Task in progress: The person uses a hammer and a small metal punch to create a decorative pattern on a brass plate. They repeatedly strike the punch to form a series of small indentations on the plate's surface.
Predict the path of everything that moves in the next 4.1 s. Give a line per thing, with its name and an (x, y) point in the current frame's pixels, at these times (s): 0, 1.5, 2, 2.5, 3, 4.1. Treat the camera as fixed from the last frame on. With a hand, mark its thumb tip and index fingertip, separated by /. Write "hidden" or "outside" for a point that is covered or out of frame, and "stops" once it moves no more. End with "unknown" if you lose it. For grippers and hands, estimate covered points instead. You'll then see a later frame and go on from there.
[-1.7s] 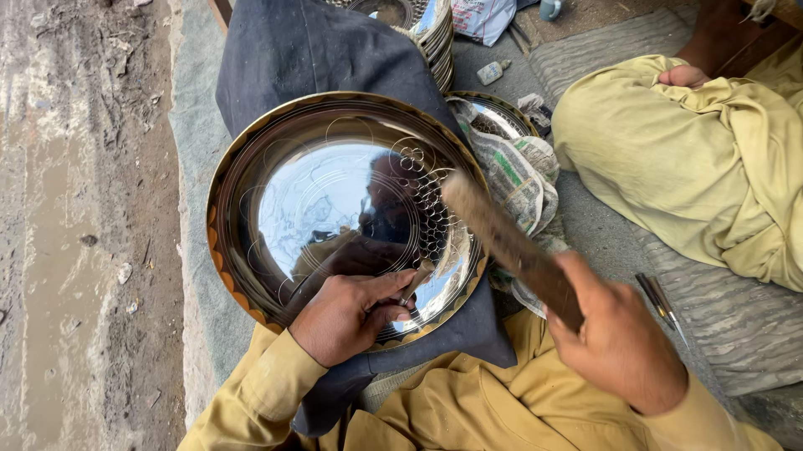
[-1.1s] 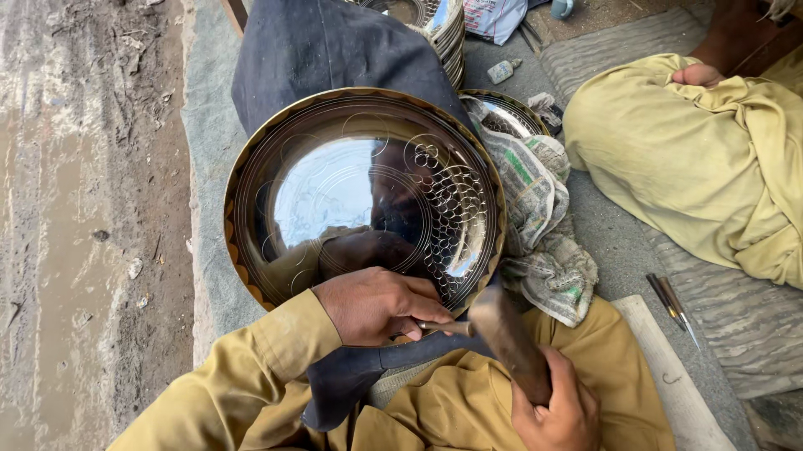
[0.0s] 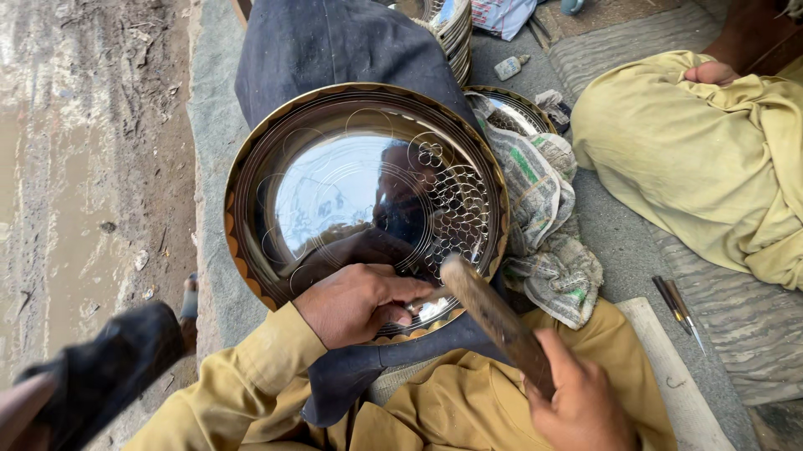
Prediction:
wooden mallet stick: (499, 326) (556, 205) (498, 241) (539, 296) (579, 264) (491, 244)
small metal punch: (429, 297) (419, 240) (421, 248) (461, 259) (446, 251) hidden
left hand: (410, 321)/(439, 287) (423, 272)/(426, 224) (421, 271)/(425, 227) (436, 282)/(461, 250) (425, 275)/(451, 239) (396, 270)/(390, 264)
right hand: (521, 377)/(527, 337) (533, 285)/(577, 227) (569, 283)/(555, 242) (553, 344)/(565, 312) (567, 317)/(598, 290) (569, 277)/(542, 230)

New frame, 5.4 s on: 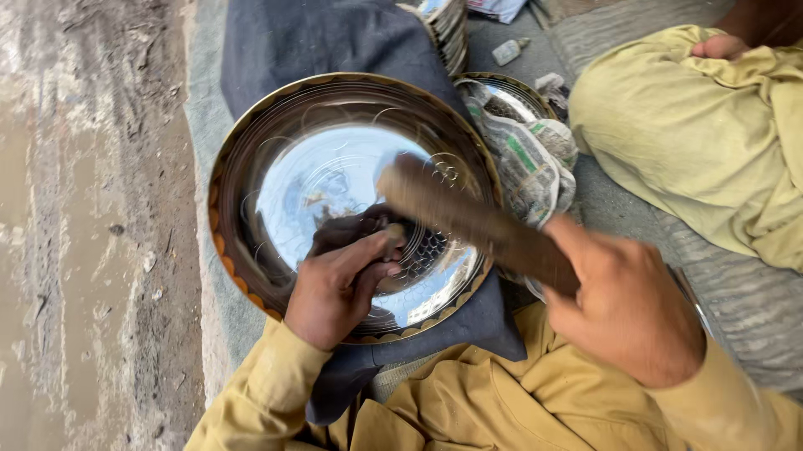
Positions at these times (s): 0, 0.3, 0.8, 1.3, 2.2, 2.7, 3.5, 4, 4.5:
wooden mallet stick: (483, 228) (489, 231) (437, 215) (551, 296) (479, 265) (403, 225) (489, 248) (526, 243) (458, 236)
small metal punch: (393, 242) (371, 248) (335, 259) (425, 272) (397, 261) (326, 259) (401, 254) (400, 254) (389, 258)
left hand: (386, 264)/(392, 232) (378, 266)/(362, 253) (372, 268)/(358, 267) (408, 292)/(419, 259) (393, 278)/(401, 247) (368, 275)/(348, 265) (392, 283)/(393, 253) (384, 282)/(395, 246) (364, 272)/(352, 263)
right hand: (546, 279)/(549, 240) (523, 259)/(499, 210) (512, 237)/(476, 191) (540, 338)/(557, 309) (536, 316)/(528, 270) (460, 233)/(424, 201) (545, 306)/(551, 267) (535, 293)/(562, 262) (507, 248)/(476, 221)

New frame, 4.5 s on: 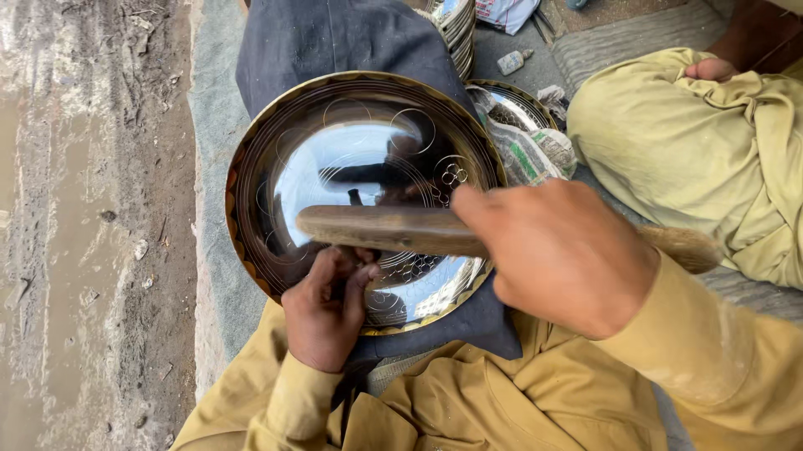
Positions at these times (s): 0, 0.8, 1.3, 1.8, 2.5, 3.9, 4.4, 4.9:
wooden mallet stick: (464, 234) (458, 253) (536, 265) (444, 243) (468, 191) (494, 213) (411, 208) (471, 261)
small metal punch: (395, 255) (377, 260) (403, 249) (373, 260) (243, 322) (339, 279) (342, 270) (381, 268)
shiny brass plate with partial pattern: (366, 203) (366, 203) (366, 203) (366, 203) (367, 235) (364, 213) stops
left hand: (370, 268)/(359, 259) (385, 278)/(384, 243) (397, 283)/(397, 241) (378, 279)/(370, 249) (297, 319)/(242, 291) (376, 285)/(347, 279) (378, 283)/(351, 270) (397, 287)/(394, 251)
right hand: (510, 247)/(482, 220) (541, 295)/(515, 236) (542, 317)/(570, 276) (515, 276)/(503, 239) (502, 251)/(524, 199) (537, 271)/(546, 218) (449, 201)/(426, 179) (555, 295)/(522, 237)

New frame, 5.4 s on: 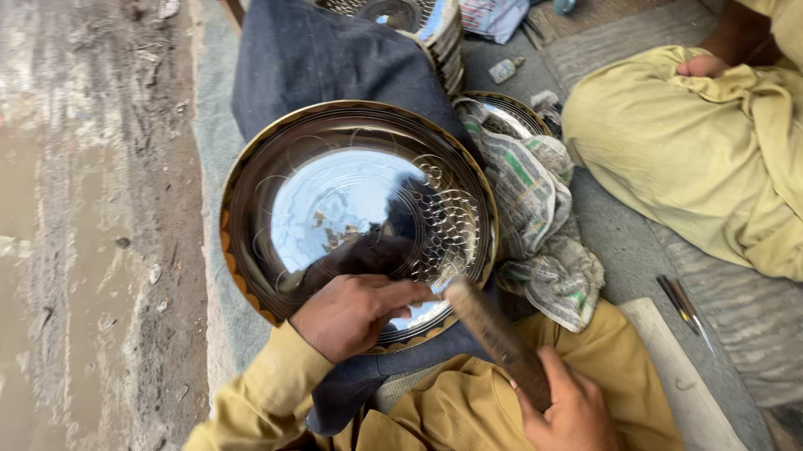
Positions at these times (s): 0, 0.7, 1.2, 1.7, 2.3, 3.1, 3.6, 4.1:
wooden mallet stick: (499, 343) (447, 246) (416, 215) (484, 257) (504, 320) (514, 331) (422, 223) (430, 217)
small metal punch: (430, 297) (378, 294) (341, 293) (367, 287) (424, 297) (440, 312) (348, 291) (376, 278)
left hand: (393, 314)/(437, 295) (373, 301)/(346, 280) (380, 300)/(343, 293) (391, 304)/(377, 269) (411, 326)/(427, 285) (394, 324)/(448, 301) (387, 308)/(355, 300) (396, 309)/(379, 275)
right hand: (512, 381)/(527, 351) (466, 252)/(433, 225) (465, 223)/(430, 188) (528, 267)/(495, 224) (534, 367)/(542, 335) (516, 381)/(532, 348) (489, 265)/(475, 215) (531, 258)/(501, 226)

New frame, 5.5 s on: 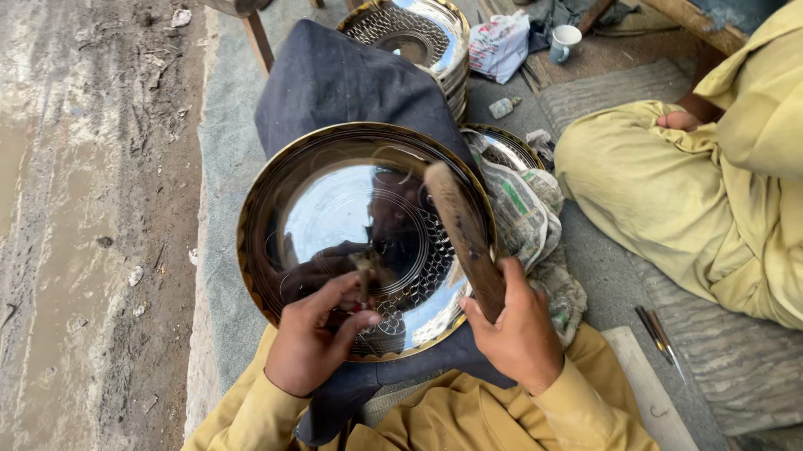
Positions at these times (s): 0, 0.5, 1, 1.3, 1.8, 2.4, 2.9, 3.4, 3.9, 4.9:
wooden mallet stick: (467, 242) (532, 321) (507, 324) (494, 274) (438, 219) (454, 232) (531, 307) (514, 337) (455, 238) (468, 250)
small metal punch: (364, 281) (450, 313) (445, 302) (420, 288) (351, 286) (388, 275) (441, 298) (451, 308) (400, 274) (388, 269)
left hand: (376, 319)/(366, 276) (426, 336)/(460, 307) (426, 327)/(447, 296) (410, 317)/(416, 283) (390, 304)/(364, 299) (401, 305)/(393, 274) (425, 321)/(450, 291) (429, 323)/(449, 299) (402, 302)/(396, 271) (404, 290)/(396, 263)
right hand: (462, 300)/(487, 277) (525, 375)/(553, 334) (530, 378)/(535, 336) (523, 322)/(524, 289) (499, 249)/(470, 203) (532, 265)/(505, 232) (537, 356)/(554, 330) (528, 371)/(543, 347) (525, 294)/(508, 254) (531, 277)/(510, 240)

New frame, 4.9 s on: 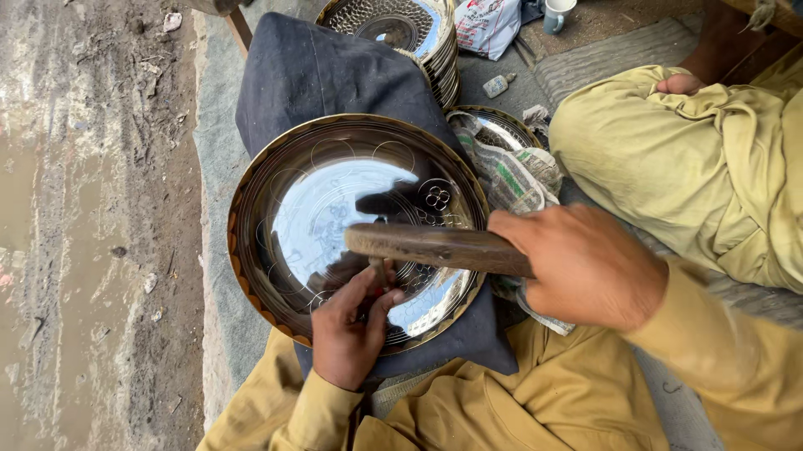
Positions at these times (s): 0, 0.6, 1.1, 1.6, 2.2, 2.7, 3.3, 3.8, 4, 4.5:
wooden mallet stick: (458, 249) (515, 331) (463, 238) (471, 230) (468, 232) (537, 316) (452, 247) (489, 233) (473, 231) (467, 222)
small metal punch: (378, 273) (443, 300) (380, 274) (344, 291) (354, 272) (446, 287) (395, 269) (367, 277) (356, 281) (327, 289)
left hand: (396, 294)/(386, 266) (409, 310)/(446, 293) (392, 299)/(384, 269) (380, 293)/(358, 295) (384, 284)/(367, 253) (413, 308)/(445, 281) (392, 294)/(392, 262) (373, 302)/(349, 295) (372, 297)/(346, 289) (360, 287)/(346, 274)
right hand: (527, 275)/(502, 236) (540, 363)/(558, 336) (531, 295)/(511, 250) (468, 240)/(447, 213) (511, 253)/(491, 210) (543, 359)/(563, 326) (529, 292)/(514, 248) (418, 257)/(412, 238) (421, 264)/(420, 236) (423, 233)/(420, 206)

